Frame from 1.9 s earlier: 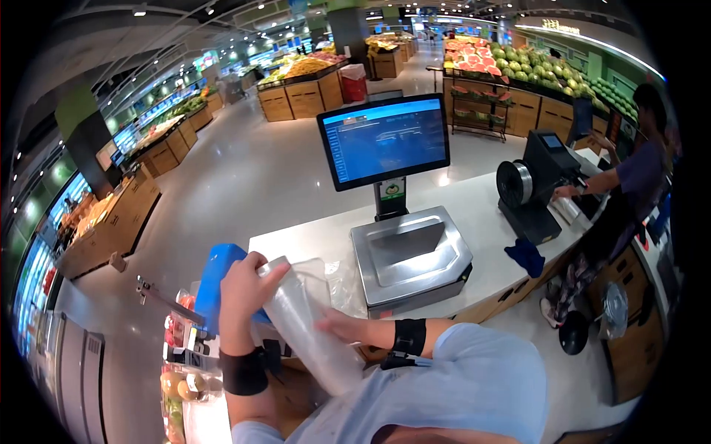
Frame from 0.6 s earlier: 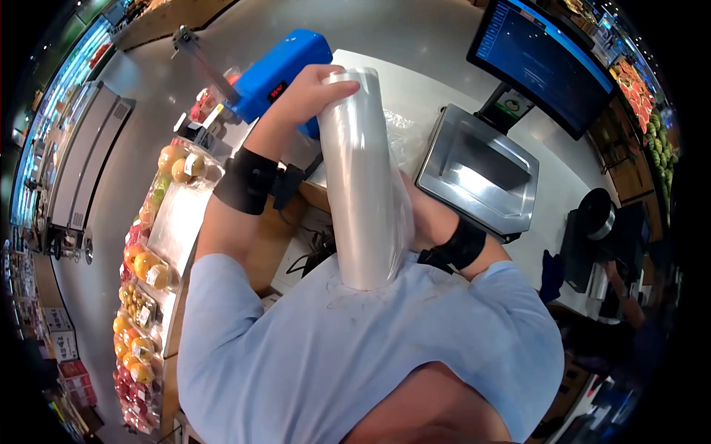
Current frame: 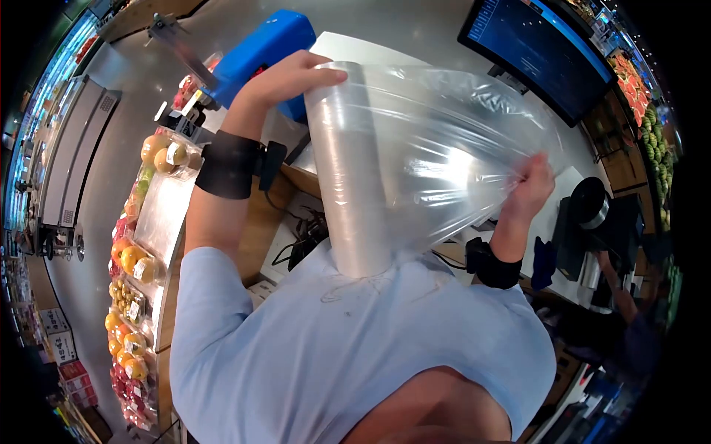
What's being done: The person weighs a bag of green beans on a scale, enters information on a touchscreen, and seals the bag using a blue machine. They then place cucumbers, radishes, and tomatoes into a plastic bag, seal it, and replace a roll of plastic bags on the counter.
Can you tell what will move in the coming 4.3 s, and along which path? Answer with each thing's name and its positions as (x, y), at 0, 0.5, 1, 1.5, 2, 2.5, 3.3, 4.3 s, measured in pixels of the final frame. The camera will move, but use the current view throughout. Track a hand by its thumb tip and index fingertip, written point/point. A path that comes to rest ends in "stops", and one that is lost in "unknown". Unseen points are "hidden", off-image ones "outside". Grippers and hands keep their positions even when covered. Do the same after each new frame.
roll of clear plastic bags: (348, 169) (379, 166) (371, 153) (330, 167) (290, 162) (300, 164) (299, 171) (329, 182)
clear plastic bag: (455, 155) (508, 171) (523, 233) (450, 142) (383, 43) (368, 116) (369, 122) hidden
left hand: (342, 71)/(336, 77) (382, 54)/(384, 71) (352, 32)/(361, 55) (264, 67)/(297, 73) (226, 100)/(246, 81) (256, 87)/(268, 83) (264, 87)/(272, 86) (337, 58)/(302, 80)
right hand: (539, 150)/(522, 165) (603, 219)/(598, 186) (582, 229)/(583, 216) (498, 54)/(489, 70) (378, 53)/(389, 50) (368, 153)/(365, 143) (356, 171)/(360, 161) (333, 163)/(336, 132)

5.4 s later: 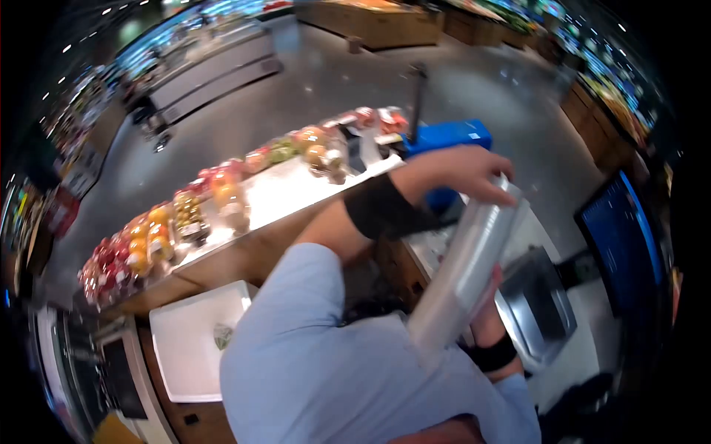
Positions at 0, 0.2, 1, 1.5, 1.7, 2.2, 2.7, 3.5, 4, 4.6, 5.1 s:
roll of clear plastic bags: (467, 266) (472, 263) (465, 262) (461, 264) (466, 264) (473, 265) (455, 259) (436, 249) (430, 236) (432, 239) (440, 237)
clear plastic bag: hidden hidden hidden (503, 288) (518, 302) (502, 275) (515, 292) (564, 326) (510, 219) (492, 250) (483, 249)
left hand: (505, 199)/(501, 179) (496, 187)/(504, 186) (485, 187)/(486, 194) (481, 191)/(476, 203) (488, 195)/(484, 204) (524, 218)/(501, 198) (485, 196)/(479, 201) (436, 180)/(441, 182) (433, 177)/(434, 177) (455, 175)/(460, 172) (470, 180)/(474, 179)
right hand: (499, 254)/(459, 241) (501, 249)/(457, 239) (506, 251)/(492, 244) (531, 313)/(519, 323) (538, 326)/(529, 332) (489, 261)/(471, 260) (550, 296)/(538, 301) (609, 311)/(605, 304) (487, 238)/(492, 227) (477, 248)/(479, 246) (439, 289)/(452, 275)

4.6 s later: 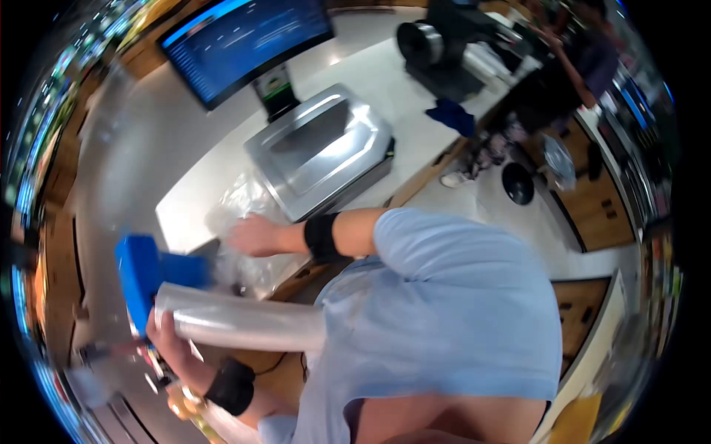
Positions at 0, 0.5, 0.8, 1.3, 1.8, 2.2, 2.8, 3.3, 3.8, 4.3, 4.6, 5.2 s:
roll of clear plastic bags: (240, 321) (236, 307) (240, 297) (240, 255) (243, 238) (246, 220) (244, 212) (239, 223) (244, 209) (269, 195) (255, 202) (235, 238)
clear plastic bag: (247, 222) (248, 227) (248, 213) (248, 213) (248, 213) (228, 234) (228, 230) (225, 240) (233, 225) (263, 221) (255, 228) (245, 219)
left hand: (167, 308)/(164, 294) (168, 283)/(168, 270) (176, 262)/(180, 255) (201, 237)/(212, 234) (252, 270)/(242, 262) (236, 250)/(234, 247) (253, 241)/(240, 229) (250, 263)/(235, 255) (245, 229)/(246, 228) (239, 210)/(240, 209) (252, 209)/(242, 202) (291, 293)/(274, 277)
right hand: (245, 244)/(242, 241) (297, 274)/(280, 258) (250, 280)/(245, 276) (235, 252)/(238, 259) (231, 253)/(248, 231) (233, 225)/(245, 220) (233, 216)/(245, 210) (230, 223)/(236, 230) (240, 208)/(243, 220) (265, 198)/(268, 206) (249, 201)/(253, 213) (218, 239)/(231, 238)

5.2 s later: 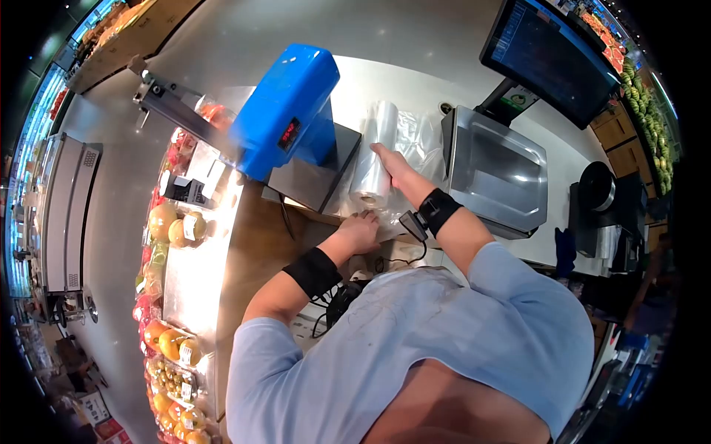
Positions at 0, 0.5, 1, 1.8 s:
left hand: (377, 241)/(376, 215) (391, 240)/(382, 225) (456, 270)/(444, 262) (492, 269)/(486, 265)
right hand: (373, 142)/(376, 151) (372, 152)/(391, 151) (477, 274)/(475, 278) (501, 290)/(502, 285)

